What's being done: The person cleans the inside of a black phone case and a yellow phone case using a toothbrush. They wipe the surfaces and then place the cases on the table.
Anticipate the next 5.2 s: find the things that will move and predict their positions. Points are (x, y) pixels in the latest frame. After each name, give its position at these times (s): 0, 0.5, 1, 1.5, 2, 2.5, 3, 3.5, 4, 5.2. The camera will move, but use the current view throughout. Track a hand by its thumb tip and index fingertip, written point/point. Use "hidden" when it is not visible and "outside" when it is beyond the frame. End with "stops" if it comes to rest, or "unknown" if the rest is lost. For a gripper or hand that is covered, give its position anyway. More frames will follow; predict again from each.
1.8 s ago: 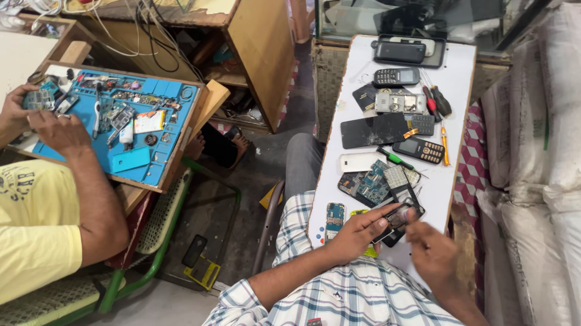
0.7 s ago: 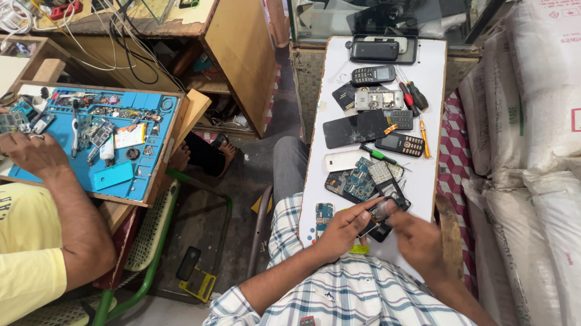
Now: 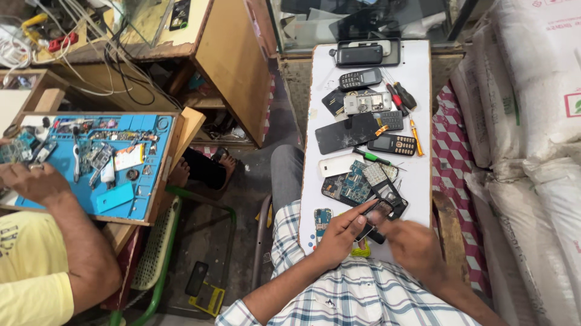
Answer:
toothbrush with pink, white and blue handle: (383, 225) (390, 223) (430, 204) (392, 207) (427, 192) (406, 212) (434, 211) (440, 215) (419, 208) (428, 215)
phone circuit board with screen: (372, 217) (372, 218) (366, 215) (370, 212) (366, 218) (366, 222) (363, 139) (382, 104) (367, 103) (367, 103)
black phone front case with keypad: (380, 184) (380, 184) (380, 184) (380, 184) (380, 184) (380, 184) (380, 184) (380, 184) (380, 184) (400, 185)
left hand: (363, 219)/(373, 203) (365, 219)/(376, 205) (356, 212)/(369, 202) (358, 213)/(368, 201) (353, 211)/(364, 205) (354, 217)/(363, 211) (360, 143)/(356, 130) (380, 102)/(375, 88) (328, 191)/(331, 187) unknown
right hand: (392, 236)/(384, 232) (387, 231)/(385, 230) (420, 207)/(419, 196) (388, 214)/(386, 213) (415, 202)/(413, 201) (410, 217)/(406, 213) (433, 207)/(439, 190) (441, 207)/(449, 191) (394, 204)/(412, 190) (409, 204)/(414, 206)

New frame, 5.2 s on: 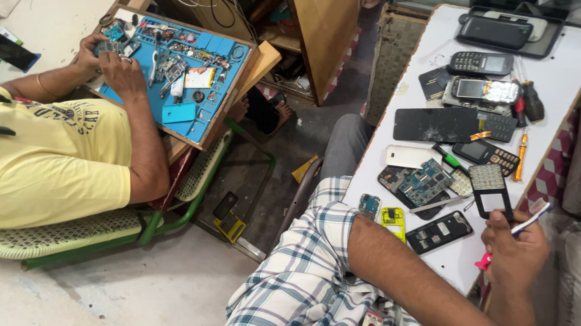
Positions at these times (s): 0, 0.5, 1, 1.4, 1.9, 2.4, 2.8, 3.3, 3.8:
toothbrush with pink, white and blue handle: (514, 233) (519, 230) (520, 234) (477, 239) (481, 229) (458, 229) (451, 229) stops
black phone front case with keypad: (490, 190) (492, 187) (493, 193) (443, 201) (424, 217) (438, 231) (435, 232) (435, 223) (432, 220)
right hand: (494, 214)/(499, 218) (498, 212)/(502, 215) (502, 214)/(505, 214) (456, 225)/(455, 223) (477, 227)/(473, 200) (454, 232)/(455, 195) (452, 233)/(460, 201) (447, 229)/(453, 199) (452, 229)/(450, 199)

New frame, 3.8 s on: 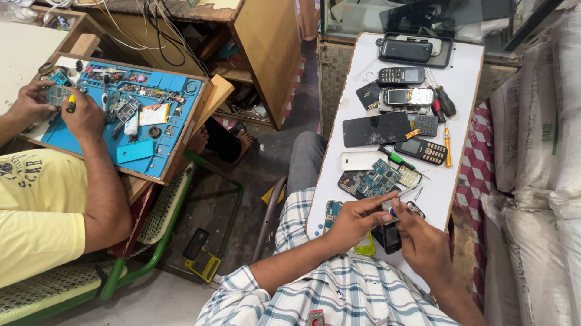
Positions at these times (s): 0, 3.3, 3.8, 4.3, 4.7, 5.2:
toothbrush with pink, white and blue handle: (399, 223) hidden hidden hidden (448, 238) (433, 225)
black phone front case with keypad: (386, 218) (389, 233) (388, 231) (396, 225) (393, 207) (395, 205)
left hand: (390, 218)/(397, 195) (388, 223)/(392, 203) (388, 222)/(392, 202) (389, 228)/(391, 192) (380, 206)/(375, 189) (378, 200)/(389, 193)

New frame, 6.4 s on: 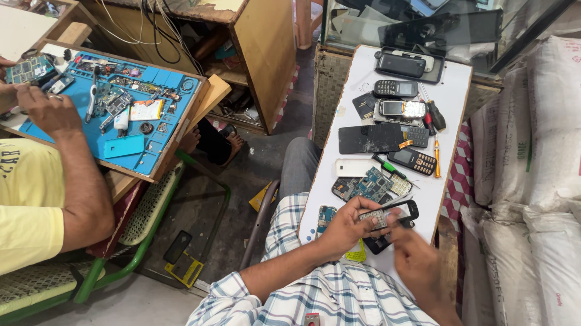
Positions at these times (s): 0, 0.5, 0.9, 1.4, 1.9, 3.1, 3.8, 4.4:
toothbrush with pink, white and blue handle: (399, 232) (412, 230) (390, 237) (403, 236) (412, 227) (395, 237) (410, 233) (395, 239)
left hand: (376, 220)/(381, 209) (379, 226)/(383, 215) (382, 228)/(393, 208) (384, 230)/(395, 213) (381, 230)/(391, 209) (382, 232)/(394, 216) (383, 232)/(395, 218) (381, 232)/(387, 217)
right hand: (396, 239)/(391, 222) (404, 239)/(398, 232) (398, 244)/(391, 229) (405, 244)/(392, 222) (411, 242)/(401, 231) (402, 244)/(394, 229) stops

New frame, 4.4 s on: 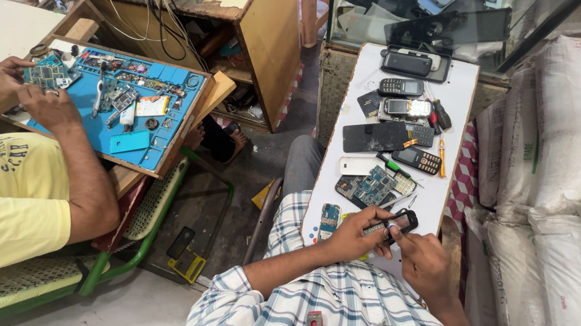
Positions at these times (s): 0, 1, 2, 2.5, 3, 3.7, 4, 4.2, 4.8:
toothbrush with pink, white and blue handle: (399, 240) (399, 241) (409, 238) (413, 232) (413, 232) (400, 237) stops

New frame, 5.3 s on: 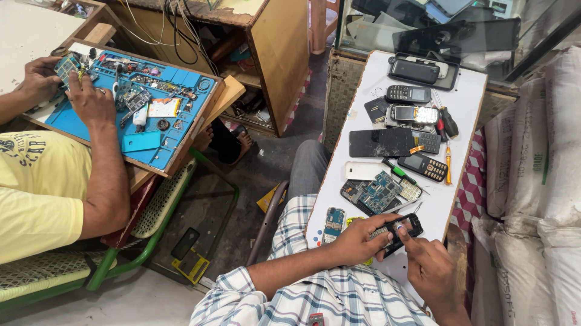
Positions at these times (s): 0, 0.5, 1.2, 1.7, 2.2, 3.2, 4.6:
toothbrush with pink, white and blue handle: (407, 239) (407, 239) (407, 239) (406, 240) (402, 242) (402, 243) (421, 237)
right hand: (410, 250)/(400, 227) (409, 249)/(399, 227) (408, 250)/(400, 226) (413, 251)/(404, 234) (409, 249)/(400, 229) (410, 251)/(403, 235) (420, 251)/(411, 234)

